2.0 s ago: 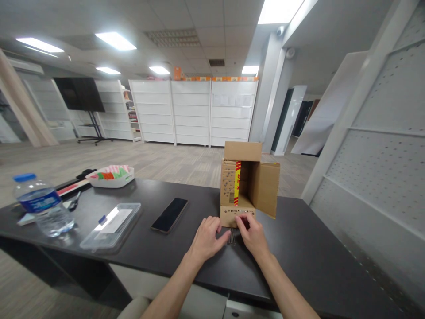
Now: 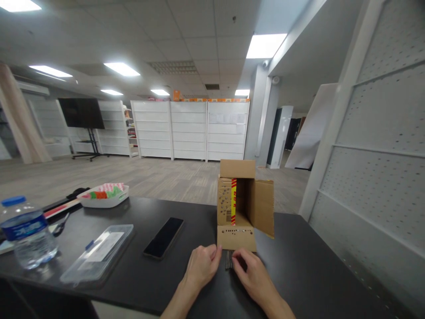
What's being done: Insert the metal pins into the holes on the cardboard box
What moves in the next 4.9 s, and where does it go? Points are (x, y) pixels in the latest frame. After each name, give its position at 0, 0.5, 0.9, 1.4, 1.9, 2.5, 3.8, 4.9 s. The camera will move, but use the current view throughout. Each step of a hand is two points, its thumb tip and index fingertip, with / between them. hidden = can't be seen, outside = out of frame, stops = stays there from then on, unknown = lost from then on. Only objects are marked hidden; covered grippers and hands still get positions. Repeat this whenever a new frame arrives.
right hand: (235, 259)/(233, 264) (236, 266)/(235, 270) (238, 267)/(235, 270) (238, 271)/(234, 270) (238, 271)/(232, 269) (239, 273)/(232, 269) (241, 251)/(237, 253) (242, 237)/(238, 230)

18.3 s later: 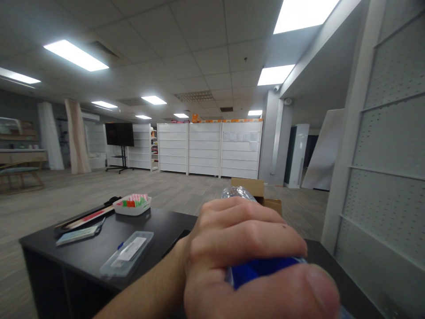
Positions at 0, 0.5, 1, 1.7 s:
clear water bottle with blue label: hidden hidden (251, 294) outside

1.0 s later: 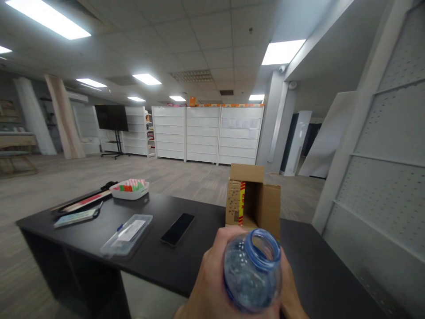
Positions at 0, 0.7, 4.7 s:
clear water bottle with blue label: (251, 273) (243, 294) (113, 209)
blue bottle cap: hidden (258, 262) (97, 187)
left hand: (272, 300)/(251, 236) outside/(247, 282) (141, 207)/(132, 214)

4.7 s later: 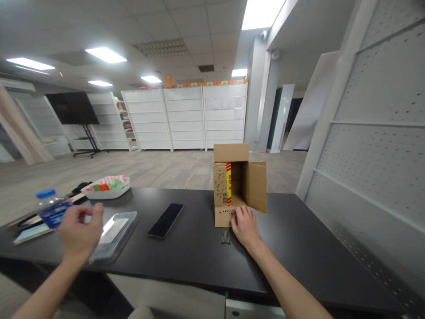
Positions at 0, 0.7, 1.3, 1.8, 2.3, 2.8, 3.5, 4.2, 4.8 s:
thin metal pin: hidden hidden hidden hidden hidden (234, 209) (233, 213) (232, 232) (235, 237)
left hand: (113, 208)/(103, 216) (214, 213)/(214, 220) (220, 217)/(220, 221) stops
right hand: (236, 216)/(234, 216) (237, 215)/(235, 213) (237, 214)/(235, 212) (237, 213)/(236, 212) (237, 212)/(236, 212) (237, 212)/(236, 210) (238, 216)/(236, 215) (238, 233)/(234, 230) (240, 231)/(236, 230)

